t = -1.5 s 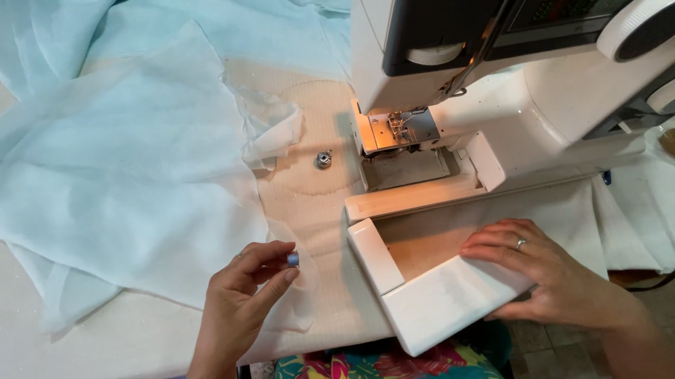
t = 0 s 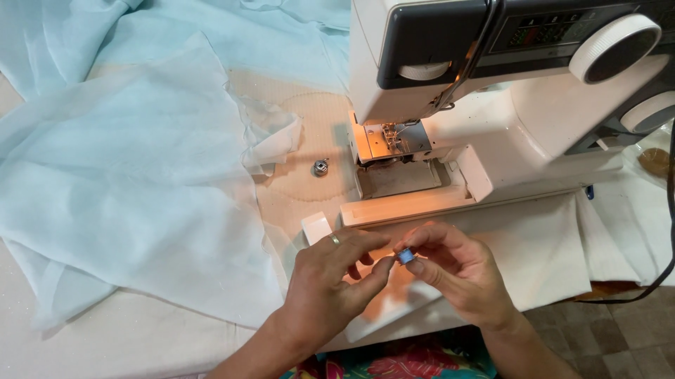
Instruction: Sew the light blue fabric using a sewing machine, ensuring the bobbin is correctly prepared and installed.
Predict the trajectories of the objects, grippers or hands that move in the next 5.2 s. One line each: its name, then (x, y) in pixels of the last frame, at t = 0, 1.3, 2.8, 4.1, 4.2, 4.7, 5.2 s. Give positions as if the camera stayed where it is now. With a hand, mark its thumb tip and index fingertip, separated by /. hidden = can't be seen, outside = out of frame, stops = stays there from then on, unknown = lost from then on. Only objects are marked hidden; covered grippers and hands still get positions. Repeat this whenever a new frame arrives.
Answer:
bobbin with blue thread: (405, 256) (418, 249) (411, 241) (383, 244) (377, 239) (372, 242) (370, 245)
metal bobbin case: (320, 167) (320, 167) (317, 172) (381, 243) (377, 237) (375, 239) (374, 243)
left hand: (393, 262)/(390, 245) (363, 264)/(375, 266) (321, 178)/(320, 176) (384, 257)/(380, 227) (376, 250)/(367, 224) (368, 245)/(371, 229) (368, 245)/(365, 236)
right hand: (412, 264)/(408, 246) (415, 260)/(414, 245) (415, 258)/(419, 242) (389, 252)/(392, 240) (390, 250)/(388, 236) (389, 236)/(390, 232) (389, 230)/(389, 226)

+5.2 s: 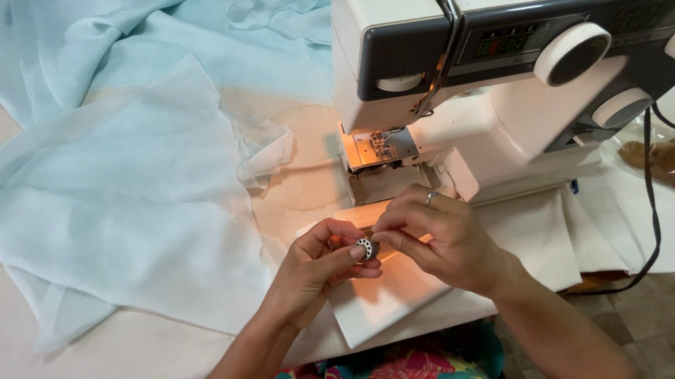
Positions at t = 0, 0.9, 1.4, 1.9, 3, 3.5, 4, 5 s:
metal bobbin case: (368, 248) (370, 249) (394, 243) (409, 221) (387, 213) (399, 211) (365, 184) hidden
left hand: (362, 250)/(359, 242) (362, 252)/(368, 242) (379, 227)/(391, 228) (409, 238)/(408, 214) (392, 233)/(387, 238) (411, 216)/(397, 226) (367, 203)/(354, 216) (374, 184)/(367, 191)
right hand: (379, 234)/(380, 230) (389, 228)/(394, 230) (432, 258)/(434, 229) (435, 238)/(434, 214) (422, 228)/(420, 215) (426, 223)/(421, 205) (425, 201)/(421, 182) (405, 202)/(388, 168)

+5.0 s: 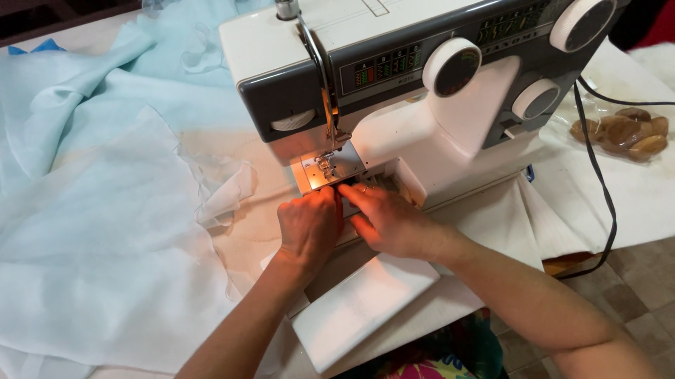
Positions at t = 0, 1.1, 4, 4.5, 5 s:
left hand: (332, 205)/(326, 213) (329, 201)/(322, 188) (307, 176)/(301, 188) (304, 181)/(285, 195) (284, 185)/(282, 192)
right hand: (359, 220)/(337, 189) (358, 229)/(345, 207) unknown

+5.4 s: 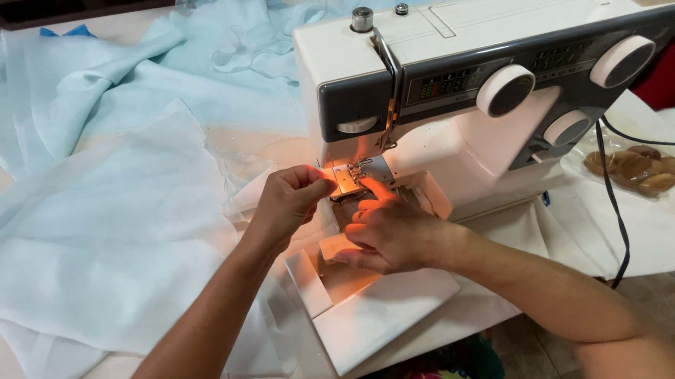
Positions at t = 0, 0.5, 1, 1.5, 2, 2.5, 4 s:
white sewing machine extension table: (377, 308) (377, 308) (375, 316) (380, 309) (371, 228) (367, 221) (374, 215)
left hand: (332, 189)/(327, 194) (305, 182)/(298, 191) (330, 244)/(324, 238) (311, 234)/(302, 224) (350, 183)/(314, 147) (303, 140)/(288, 123) (309, 160)/(304, 150)
right hand: (339, 261)/(379, 246) (340, 346)/(358, 311) (399, 339)/(377, 286) (399, 338)/(388, 278) (390, 258)/(380, 205) (389, 243)/(377, 205) (421, 226)/(415, 199)

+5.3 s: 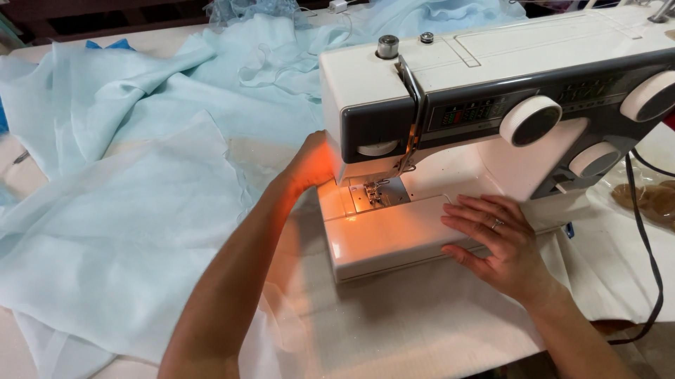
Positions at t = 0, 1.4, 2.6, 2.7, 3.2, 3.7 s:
sheer light blue fabric piece: (127, 242) (138, 268) (195, 248) (196, 245) (212, 237) (214, 233)
left hand: (346, 166)/(332, 164) (240, 193)/(244, 200) (341, 218)/(329, 224) (350, 215)/(339, 217) (373, 218)/(350, 216) (380, 223)/(364, 199)
right hand: (441, 249)/(443, 222) (255, 337)/(254, 309) (367, 336)/(353, 320) (369, 340)/(355, 321) (380, 365)/(355, 345) (433, 239)/(421, 237)

